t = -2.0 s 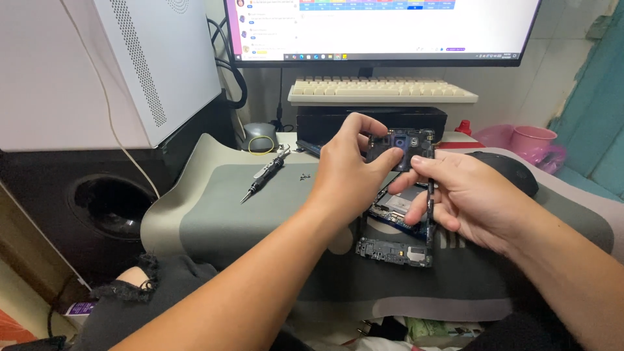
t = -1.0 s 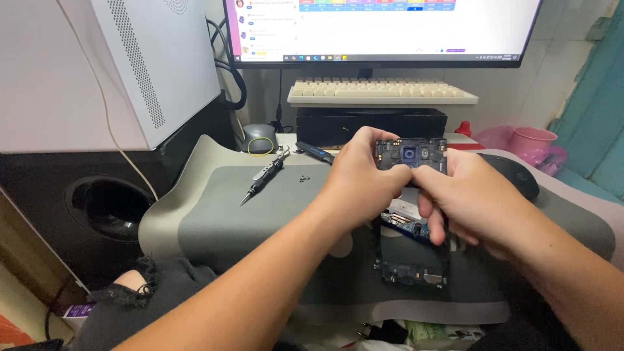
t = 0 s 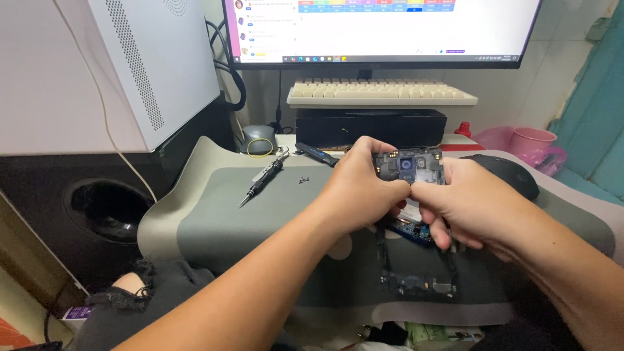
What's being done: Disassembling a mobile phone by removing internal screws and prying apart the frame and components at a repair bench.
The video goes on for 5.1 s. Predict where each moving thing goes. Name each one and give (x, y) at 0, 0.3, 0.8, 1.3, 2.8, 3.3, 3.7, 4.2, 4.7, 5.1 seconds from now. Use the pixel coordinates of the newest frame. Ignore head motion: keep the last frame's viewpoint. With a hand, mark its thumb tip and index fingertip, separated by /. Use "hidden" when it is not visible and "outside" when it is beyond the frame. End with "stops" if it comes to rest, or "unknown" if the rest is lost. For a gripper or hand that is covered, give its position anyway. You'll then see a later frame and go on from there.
black plastic phone midframe: (413, 220) (409, 212) (417, 194) (433, 161) (320, 118) (320, 128) (326, 144) (373, 193) (376, 202) (376, 202)
opened phone body with circuit board: (408, 216) (408, 216) (408, 216) (408, 216) (395, 195) (409, 203) (443, 205) (443, 179) (402, 163) (424, 141)
left hand: (401, 189)/(393, 158) (401, 177)/(390, 153) (389, 127)/(406, 151) (402, 124)/(462, 157) (297, 89)/(340, 122) (303, 109)/(334, 112) (311, 138)/(330, 134) (348, 172)/(355, 173) (361, 137)/(370, 133) (387, 153)/(378, 153)
right hand: (417, 195)/(421, 197) (411, 170)/(418, 200) (426, 148)/(431, 161) (456, 121)/(447, 144) (401, 213)/(391, 169) (405, 227)/(394, 171) (419, 235)/(411, 181) (422, 197)/(419, 139) (396, 195)/(390, 127) (454, 112)/(409, 120)

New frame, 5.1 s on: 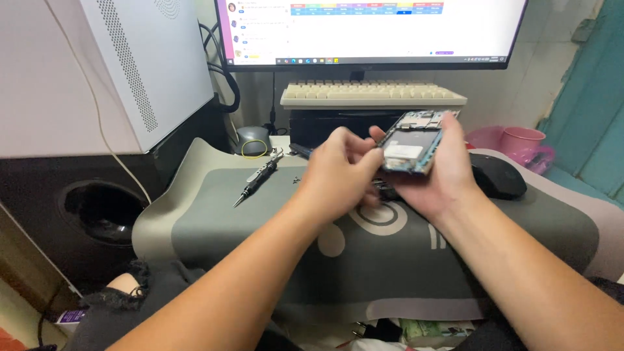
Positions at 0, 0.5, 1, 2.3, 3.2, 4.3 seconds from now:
opened phone body with circuit board: (414, 141) (399, 153) (401, 153) (400, 154) (405, 144) (370, 122)
left hand: (379, 154)/(370, 154) (387, 174)/(389, 176) (399, 173)/(389, 176) (396, 174)/(392, 174) (401, 170)/(385, 151) (367, 157)/(343, 131)
right hand: (444, 113)/(400, 121) (420, 119)/(380, 133) (419, 114)/(370, 135) (418, 116)/(366, 136) (430, 119)/(382, 125) (373, 160)/(364, 112)

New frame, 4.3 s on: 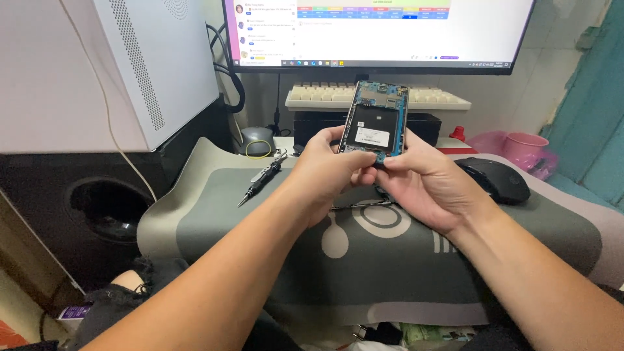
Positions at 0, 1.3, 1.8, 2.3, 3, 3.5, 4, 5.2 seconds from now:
black plastic phone midframe: (369, 197) (369, 197) (369, 197) (369, 197) (368, 195) (358, 149) (399, 153) (417, 133)
opened phone body with circuit board: (376, 124) (373, 125) (373, 124) (382, 126) (465, 128) (484, 128) (440, 138) (426, 138)
left hand: (372, 159)/(348, 133) (364, 153)/(341, 139) (361, 158)/(342, 139) (364, 159)/(349, 136) (374, 219)/(363, 180) (333, 129)/(344, 144) (367, 140)/(381, 151) (392, 158)/(388, 143)
right hand: (378, 162)/(369, 115) (381, 168)/(375, 121) (378, 169)/(375, 118) (377, 162)/(382, 124) (512, 110)/(446, 106) (529, 109)/(459, 111) (453, 112)/(403, 113) (443, 120)/(432, 104)

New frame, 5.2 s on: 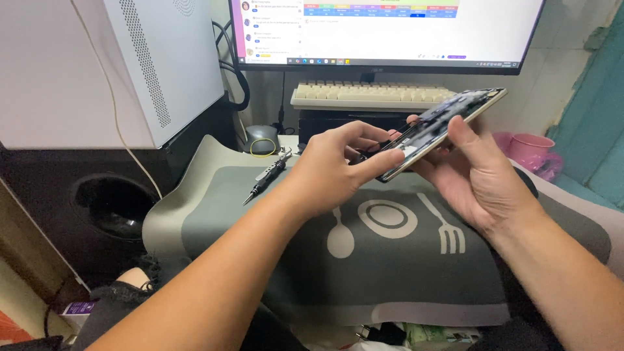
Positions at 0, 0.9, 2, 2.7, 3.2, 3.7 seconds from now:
black plastic phone midframe: (429, 132) (401, 156) (384, 161) (408, 184) (420, 158) (425, 119)
opened phone body with circuit board: (434, 137) (403, 160) (382, 161) (406, 183) (420, 155) (425, 117)
left hand: (400, 156)/(395, 142) (380, 194)/(376, 157) (336, 117)/(332, 140) (366, 115)/(367, 146) (406, 144)/(395, 168) (397, 146)/(387, 164)
right hand: (451, 120)/(440, 103) (422, 148)/(424, 113) (428, 138)/(423, 148) (402, 136)/(380, 167) (438, 119)/(420, 139) (424, 120)/(428, 132)

